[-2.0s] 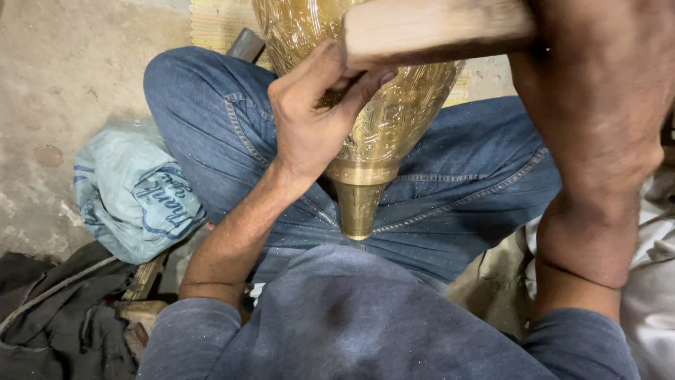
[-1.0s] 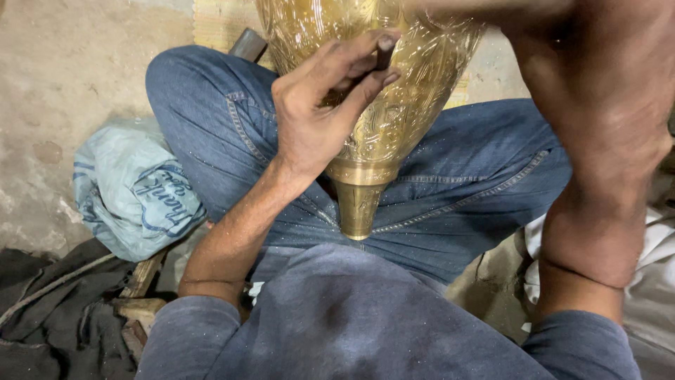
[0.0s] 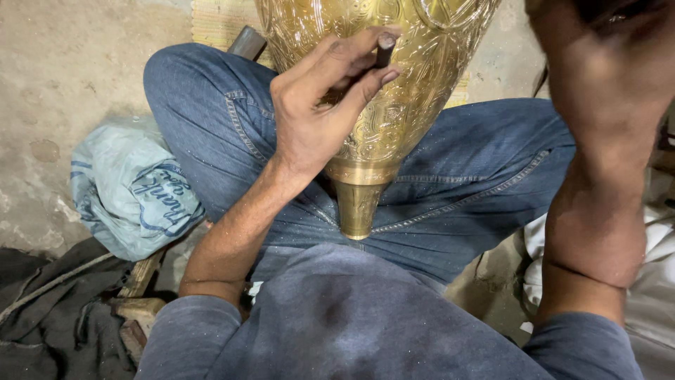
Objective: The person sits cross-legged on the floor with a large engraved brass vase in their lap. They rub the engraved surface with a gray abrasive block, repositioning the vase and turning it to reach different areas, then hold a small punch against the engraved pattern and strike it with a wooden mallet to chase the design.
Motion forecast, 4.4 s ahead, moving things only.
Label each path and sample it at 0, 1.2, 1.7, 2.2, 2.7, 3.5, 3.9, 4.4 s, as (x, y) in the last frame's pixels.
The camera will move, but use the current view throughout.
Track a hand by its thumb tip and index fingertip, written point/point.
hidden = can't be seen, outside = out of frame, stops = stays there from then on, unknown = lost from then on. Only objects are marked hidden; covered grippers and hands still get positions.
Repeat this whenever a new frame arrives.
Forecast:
wooden mallet: (606, 11) outside (480, 26) (630, 2) (474, 30) (576, 8) (482, 22) (551, 17)
left hand: (382, 75)/(372, 32) (385, 74)/(380, 35) (384, 77)/(376, 38) (381, 73)/(377, 35) (384, 82)/(379, 50) (385, 79)/(389, 36) (387, 85)/(387, 48) (385, 85)/(393, 38)
right hand: (537, 19)/(541, 0) (569, 14)/outside (580, 22)/(579, 7) (530, 22)/(559, 5) (518, 39)/(534, 6) (520, 53)/(526, 33) (520, 58)/(531, 40) (501, 53)/(523, 33)

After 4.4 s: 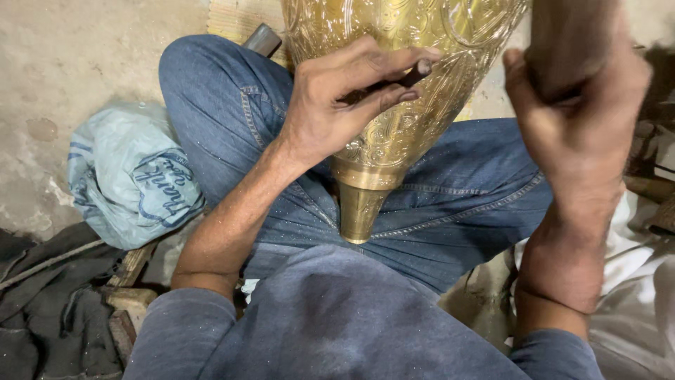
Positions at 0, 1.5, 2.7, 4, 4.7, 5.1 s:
wooden mallet: (572, 44) (520, 23) (594, 55) (511, 55) (511, 48) (560, 45)
small metal punch: (411, 77) (433, 61) (438, 58) (430, 62) (437, 57) (441, 56)
left hand: (407, 93)/(421, 49) (422, 85)/(430, 55) (424, 77)/(442, 39) (425, 74)/(441, 36) (426, 73)/(445, 32) (432, 74)/(451, 36)
right hand: (520, 73)/(544, 56) (565, 59)/(592, 22) (542, 62)/(566, 53) (535, 67)/(580, 22) (555, 59)/(586, 43) (588, 32)/(620, 15)

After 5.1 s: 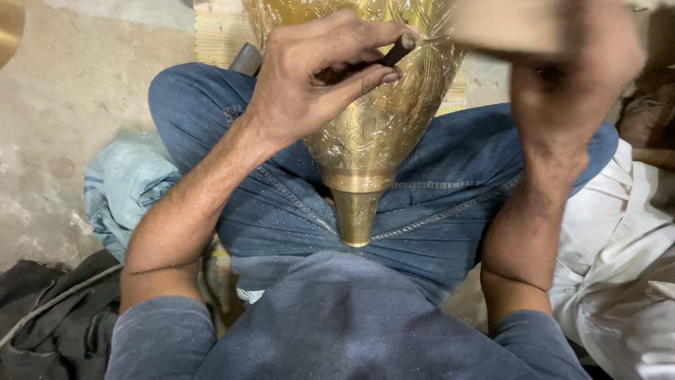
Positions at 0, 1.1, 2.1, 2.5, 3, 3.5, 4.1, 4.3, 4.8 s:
wooden mallet: (517, 26) (589, 31) (505, 46) (581, 36) (568, 24) (561, 14) (554, 8) outside (549, 9)
small metal punch: (394, 55) (395, 56) (399, 55) (398, 53) (395, 52) (384, 52) stops
left hand: (390, 73)/(398, 34) (389, 75)/(394, 35) (388, 74)/(401, 32) (392, 74)/(406, 31) (384, 71)/(393, 28) (380, 71)/(386, 31) (380, 64)/(385, 18) (379, 65)/(381, 19) (379, 71)/(379, 27)
right hand: (543, 10)/outside (517, 55)/(547, 24) (521, 61)/(538, 43) (528, 64)/outside (516, 58)/(548, 21) (536, 45)/(562, 26) (510, 32)/(526, 11) (519, 40)/(531, 23) (505, 49)/(530, 33)

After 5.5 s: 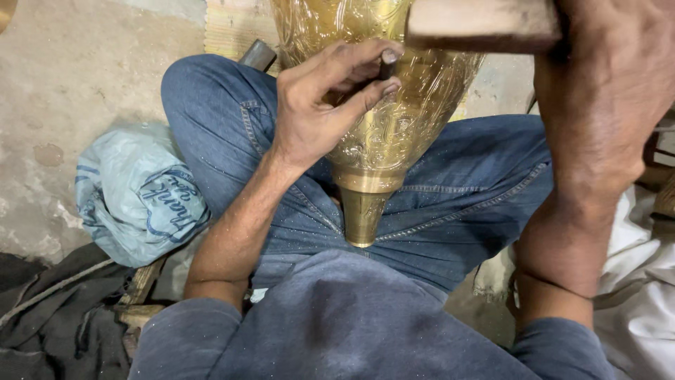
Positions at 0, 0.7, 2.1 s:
wooden mallet: (496, 25) (483, 26) (511, 27)
left hand: (388, 87)/(388, 45) (380, 85)/(374, 47) (382, 90)/(378, 52)
right hand: (550, 55)/(563, 31) (531, 66)/(556, 43) (533, 48)/(530, 28)

